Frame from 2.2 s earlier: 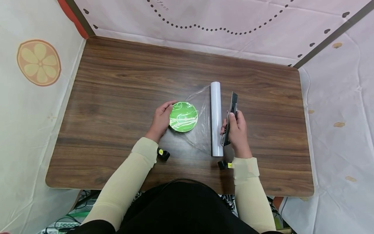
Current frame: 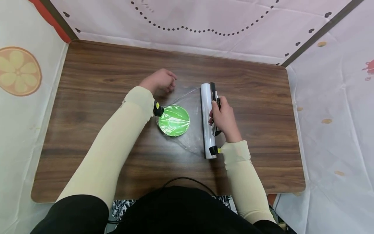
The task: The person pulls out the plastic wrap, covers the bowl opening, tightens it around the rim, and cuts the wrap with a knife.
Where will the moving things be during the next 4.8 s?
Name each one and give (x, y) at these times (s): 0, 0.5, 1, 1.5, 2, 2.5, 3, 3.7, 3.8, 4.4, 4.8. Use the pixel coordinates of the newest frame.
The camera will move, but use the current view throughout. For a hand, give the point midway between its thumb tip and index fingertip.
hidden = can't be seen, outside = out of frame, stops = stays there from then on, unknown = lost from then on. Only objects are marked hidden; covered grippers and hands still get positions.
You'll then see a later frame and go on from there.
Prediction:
black and silver utility knife: (216, 108) (212, 108) (206, 106) (204, 103) (203, 101) stops
left hand: (167, 81) (176, 88) (181, 90) (184, 92) (185, 93) (186, 93) (185, 91) (183, 90) (183, 91) (188, 91) (189, 89)
right hand: (205, 102) (202, 102) (198, 100) stops

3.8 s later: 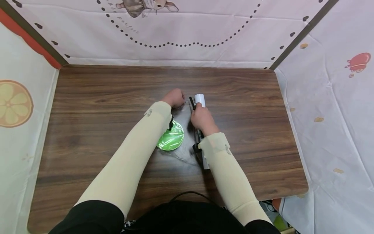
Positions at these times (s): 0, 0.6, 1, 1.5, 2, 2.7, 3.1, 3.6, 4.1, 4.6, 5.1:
left hand: (174, 102) (179, 102) stops
right hand: (188, 107) (188, 109) (189, 108) (189, 109) (189, 114) (189, 115) (191, 117) (192, 114) (190, 111) (190, 115) (192, 119)

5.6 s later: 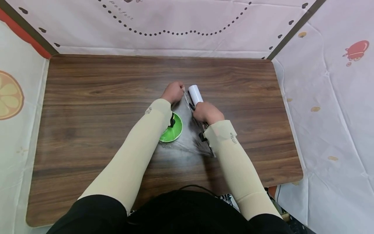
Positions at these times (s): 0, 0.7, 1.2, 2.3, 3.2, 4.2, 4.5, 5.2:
black and silver utility knife: (194, 109) (196, 115) (198, 120) (204, 135) (210, 146) (220, 164) (221, 168) (222, 167)
right hand: (191, 115) (194, 123) (196, 127) (201, 140) (207, 151) (213, 167) (215, 172) (214, 170)

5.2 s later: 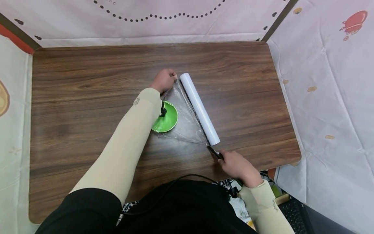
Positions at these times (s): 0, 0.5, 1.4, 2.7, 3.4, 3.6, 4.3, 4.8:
black and silver utility knife: (219, 155) (216, 135) (220, 129) (219, 131) (220, 132) (221, 131) (224, 132) (225, 131)
left hand: (169, 78) (168, 77) (169, 77) (168, 77) (167, 77) (166, 75) (162, 76) (160, 77)
right hand: (211, 159) (206, 137) (209, 129) (208, 134) (209, 133) (210, 132) (212, 134) (214, 131)

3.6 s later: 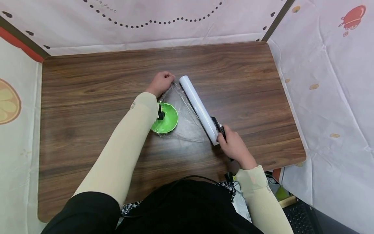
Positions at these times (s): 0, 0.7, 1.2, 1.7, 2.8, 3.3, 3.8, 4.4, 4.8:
black and silver utility knife: (221, 131) (221, 141) (218, 142) (219, 137) (217, 127) stops
left hand: (167, 78) (162, 79) (161, 80) (159, 81) (147, 87) (147, 86) (147, 87) (148, 87) (153, 85)
right hand: (211, 133) (213, 134) (214, 131) (218, 122) (217, 113) (217, 114) (217, 114) (218, 112) (209, 108)

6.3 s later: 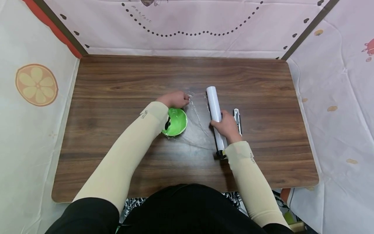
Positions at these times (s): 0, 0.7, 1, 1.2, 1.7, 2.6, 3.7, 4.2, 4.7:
clear sheet of plastic wrap: (192, 125) (192, 125) (192, 125) (192, 125) (192, 124) (189, 118) (189, 120) (191, 120) (195, 114)
left hand: (181, 104) (184, 102) (184, 100) (184, 99) (184, 96) (175, 105) (157, 112) (154, 116) (157, 121)
right hand: (208, 117) (211, 118) (210, 119) (210, 119) (211, 116) (177, 135) (175, 138) (176, 136) (182, 131)

